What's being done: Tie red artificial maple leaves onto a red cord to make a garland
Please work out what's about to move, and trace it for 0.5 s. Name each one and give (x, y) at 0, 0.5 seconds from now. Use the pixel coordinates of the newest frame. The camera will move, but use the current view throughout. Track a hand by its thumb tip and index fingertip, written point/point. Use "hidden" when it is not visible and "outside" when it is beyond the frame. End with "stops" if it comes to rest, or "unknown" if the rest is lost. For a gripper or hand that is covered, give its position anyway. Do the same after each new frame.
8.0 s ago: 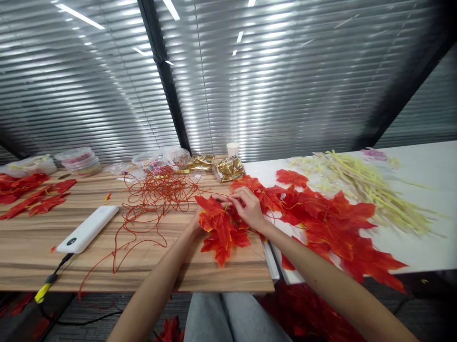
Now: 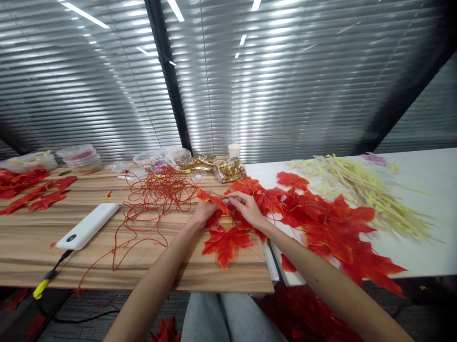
red artificial maple leaf: (212, 200) (208, 187)

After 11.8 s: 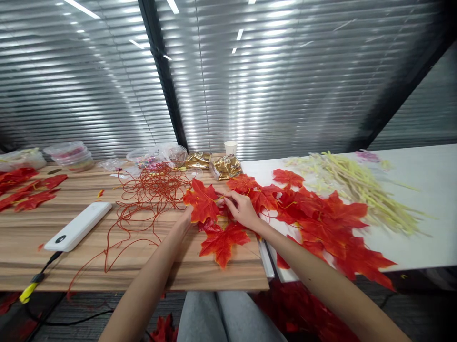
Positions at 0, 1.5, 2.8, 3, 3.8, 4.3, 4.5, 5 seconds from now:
red artificial maple leaf: (202, 200) (221, 177) (220, 173) (229, 175) (257, 162) (248, 181) stops
tangled red cord: (153, 190) (155, 191) (147, 189) (146, 189) (147, 188) (148, 189) (156, 190) (167, 191)
left hand: (217, 199)/(219, 195) (209, 189)/(204, 176) (181, 178)/(181, 176) (178, 177)/(177, 176) (183, 177)/(180, 177) (193, 182)/(188, 177) (205, 188)/(203, 182) (214, 194)/(214, 185)
right hand: (226, 200)/(218, 197) (234, 186)/(234, 190) (242, 178)/(245, 187) (244, 179)/(250, 187) (252, 177)/(256, 180) (237, 197)/(229, 190) (222, 205)/(214, 191) (219, 202)/(213, 199)

